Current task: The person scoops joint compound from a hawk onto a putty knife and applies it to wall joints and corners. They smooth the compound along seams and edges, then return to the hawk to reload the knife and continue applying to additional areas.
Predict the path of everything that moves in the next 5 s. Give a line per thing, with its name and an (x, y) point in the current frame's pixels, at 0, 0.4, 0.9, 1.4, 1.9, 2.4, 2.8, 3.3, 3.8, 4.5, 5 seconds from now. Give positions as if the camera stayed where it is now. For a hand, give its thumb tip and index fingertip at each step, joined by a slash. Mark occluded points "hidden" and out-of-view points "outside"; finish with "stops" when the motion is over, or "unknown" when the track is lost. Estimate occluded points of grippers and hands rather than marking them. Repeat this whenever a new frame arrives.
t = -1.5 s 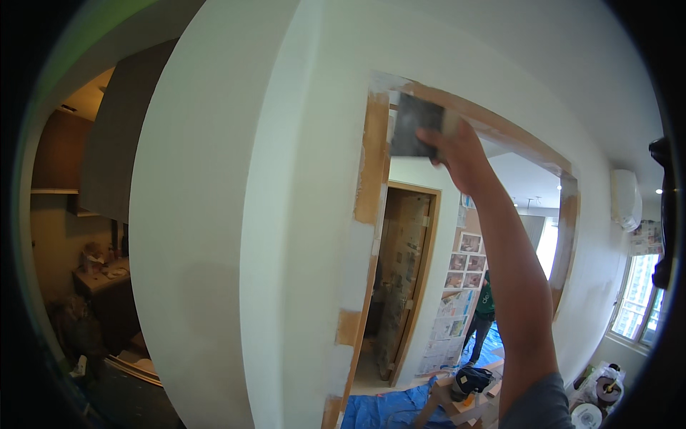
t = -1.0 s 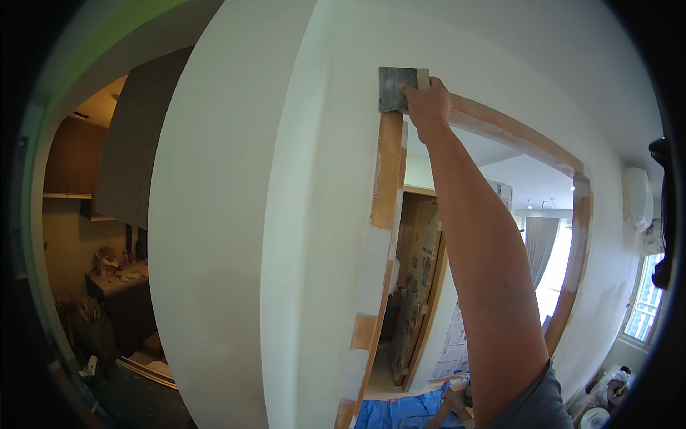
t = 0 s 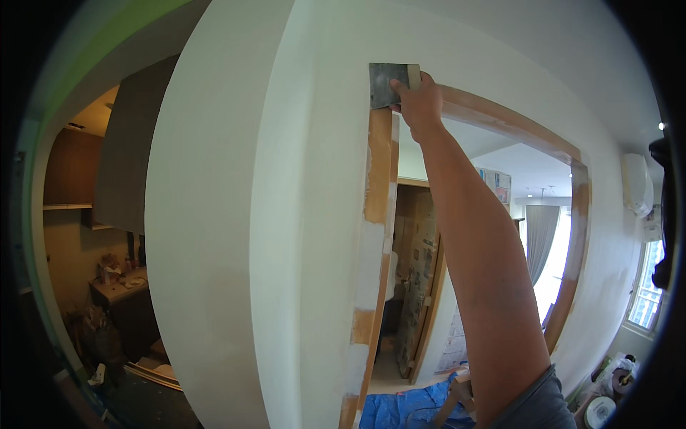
metal putty knife with wooden grip: (393, 85) (390, 88) (404, 85) (390, 80) (386, 84) (494, 171) (442, 413) (461, 382) outside outside (413, 421)
metal hawk blade with white compound: hidden hidden hidden hidden hidden outside outside (357, 417) outside outside outside
left hand: outside outside outside outside outside outside (344, 421)/(360, 419) (343, 419)/(349, 400) outside outside/(379, 424) outside/(370, 428)
right hand: (392, 81)/(406, 74) (389, 85)/(404, 76) (403, 81)/(414, 75) (392, 77)/(402, 73) (392, 81)/(398, 71) (510, 173)/(509, 148) (461, 420)/(432, 423) (465, 394)/(456, 378) outside outside/(443, 419) outside/(418, 416)

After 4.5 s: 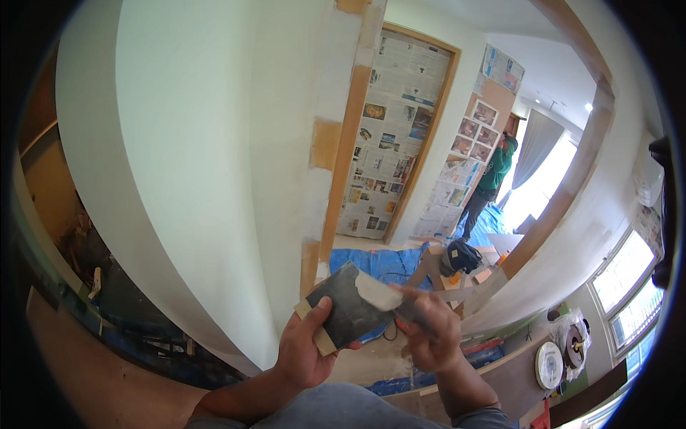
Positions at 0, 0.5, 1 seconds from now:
metal putty knife with wooden grip: (414, 312) (373, 287) (398, 267)
metal hawk blade with white compound: (347, 308) (330, 313) (316, 312)
left hand: (320, 299)/(334, 284) (306, 300)/(324, 288) (295, 299)/(313, 288)
right hand: (404, 322)/(406, 294) (391, 303)/(380, 282) (397, 286)/(381, 267)

